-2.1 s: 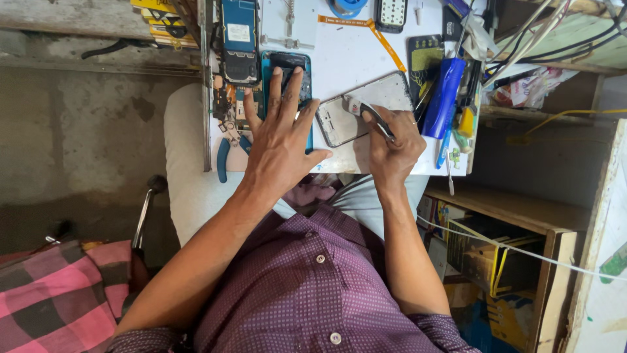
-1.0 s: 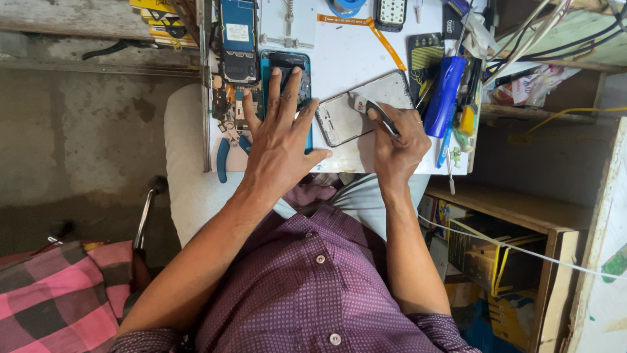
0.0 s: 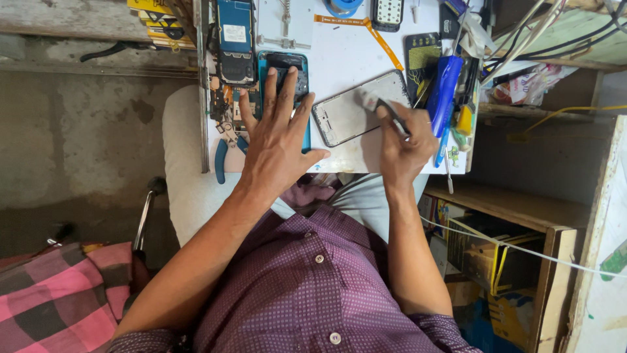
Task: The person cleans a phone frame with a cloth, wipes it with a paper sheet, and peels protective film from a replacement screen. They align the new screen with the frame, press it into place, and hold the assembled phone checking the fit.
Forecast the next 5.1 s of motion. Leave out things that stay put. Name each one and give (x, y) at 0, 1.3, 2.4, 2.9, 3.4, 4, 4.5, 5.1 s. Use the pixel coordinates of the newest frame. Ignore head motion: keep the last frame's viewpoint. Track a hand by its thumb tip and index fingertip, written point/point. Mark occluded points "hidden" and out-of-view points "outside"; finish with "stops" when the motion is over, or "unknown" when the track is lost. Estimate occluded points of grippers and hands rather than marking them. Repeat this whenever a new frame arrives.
black and white glue tube: (386, 111) (359, 121) (366, 122) (322, 103) (293, 92) (313, 85) (322, 110) (322, 64)
small white glue cap: hidden hidden hidden hidden hidden (457, 102) (362, 103) (359, 63)
right hand: (382, 111)/(392, 106) (354, 121)/(358, 107) (390, 128)/(369, 115) (410, 54)/(422, 42) outside (451, 103)/(460, 93) (372, 102)/(362, 95) (371, 63)/(358, 54)

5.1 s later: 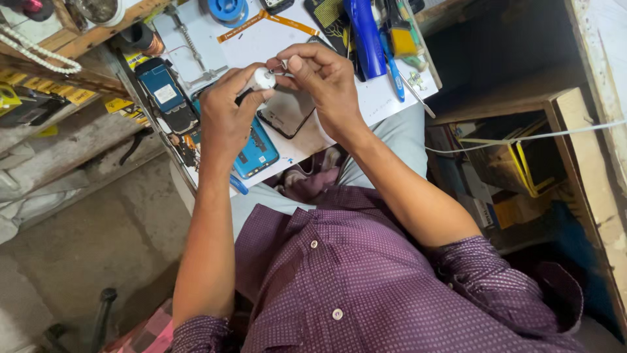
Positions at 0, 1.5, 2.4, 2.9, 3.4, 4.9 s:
black and white glue tube: (257, 83) (257, 87) (283, 120) (297, 156) (303, 163) (325, 149)
small white glue cap: (285, 65) (285, 73) hidden hidden (326, 161) (357, 125)
left hand: (270, 92)/(263, 66) (273, 95)/(267, 68) (291, 125)/(292, 103) (309, 165)/(314, 155) (312, 166)/(313, 153) (315, 159)/(316, 150)
right hand: (294, 59)/(282, 57) (294, 70)/(281, 64) (302, 113)/(306, 104) (330, 153)/(323, 140) (324, 150)/(327, 143) (352, 135)/(351, 124)

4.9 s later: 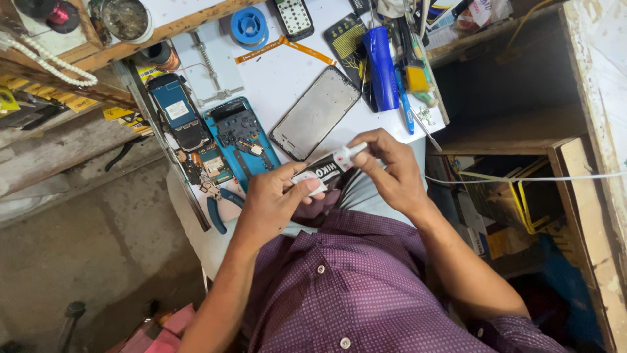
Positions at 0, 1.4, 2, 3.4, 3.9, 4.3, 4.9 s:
black and white glue tube: (324, 171) hidden (335, 2) stops
left hand: (315, 181)/(315, 171) (297, 150)/(285, 125) (320, 132)/(279, 69) (326, 149)/(318, 111) (327, 148)/(319, 117) stops

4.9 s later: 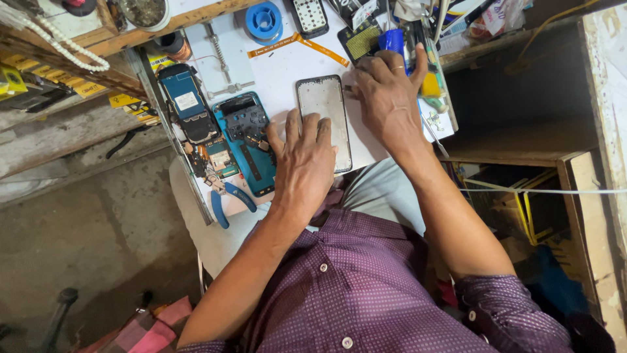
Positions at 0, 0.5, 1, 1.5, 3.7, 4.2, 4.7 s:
right hand: (355, 85)/(350, 73) (357, 74)/(360, 74) (340, 52)/(345, 43) (356, 59)/(350, 48) (307, 30)/(303, 6) outside outside

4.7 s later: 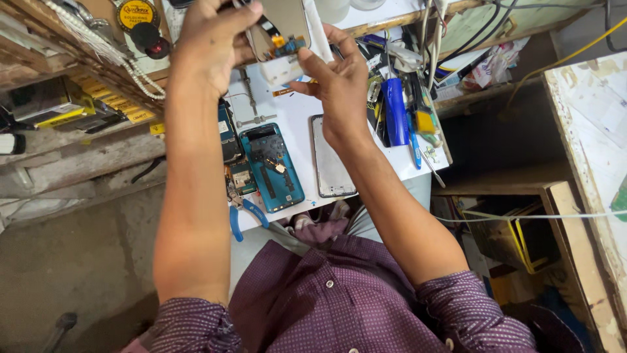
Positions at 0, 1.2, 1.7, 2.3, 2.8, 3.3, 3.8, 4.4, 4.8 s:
white sleeve with yellow Crown logo: (312, 34) (354, 150) (366, 146) (359, 135) (321, 131) (321, 147) (317, 161) stops
right hand: (303, 52)/(315, 27) (386, 185)/(389, 146) (375, 190)/(380, 149) (360, 179)/(373, 143) (307, 198)/(318, 167) (362, 145)/(354, 134) (347, 167)/(339, 157) (343, 156)/(337, 152) (362, 139)/(364, 145)

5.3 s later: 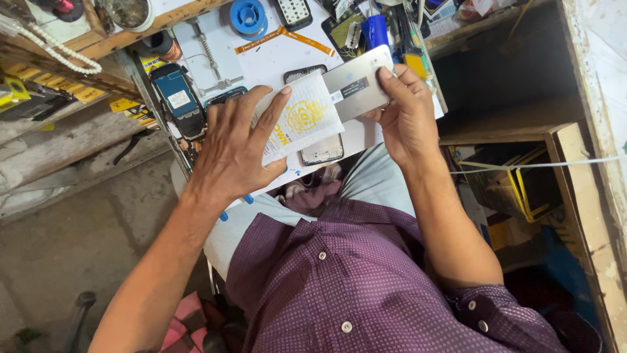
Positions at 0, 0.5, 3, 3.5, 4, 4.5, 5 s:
silver phone screen with blue film: (355, 84) (352, 76) (355, 128) (357, 128) (376, 109) (345, 82) (334, 77)
beige-backed phone screen with flex cable: hidden hidden hidden hidden (221, 26) (285, 88) (287, 89)
left hand: (280, 161)/(284, 88) (284, 151)/(285, 85) outside unknown
right hand: (387, 70)/(378, 74) (359, 83)/(363, 66) (369, 102)/(368, 84) (371, 102)/(369, 83) (386, 85)/(390, 65) (350, 56)/(348, 37) (337, 53)/(338, 37)

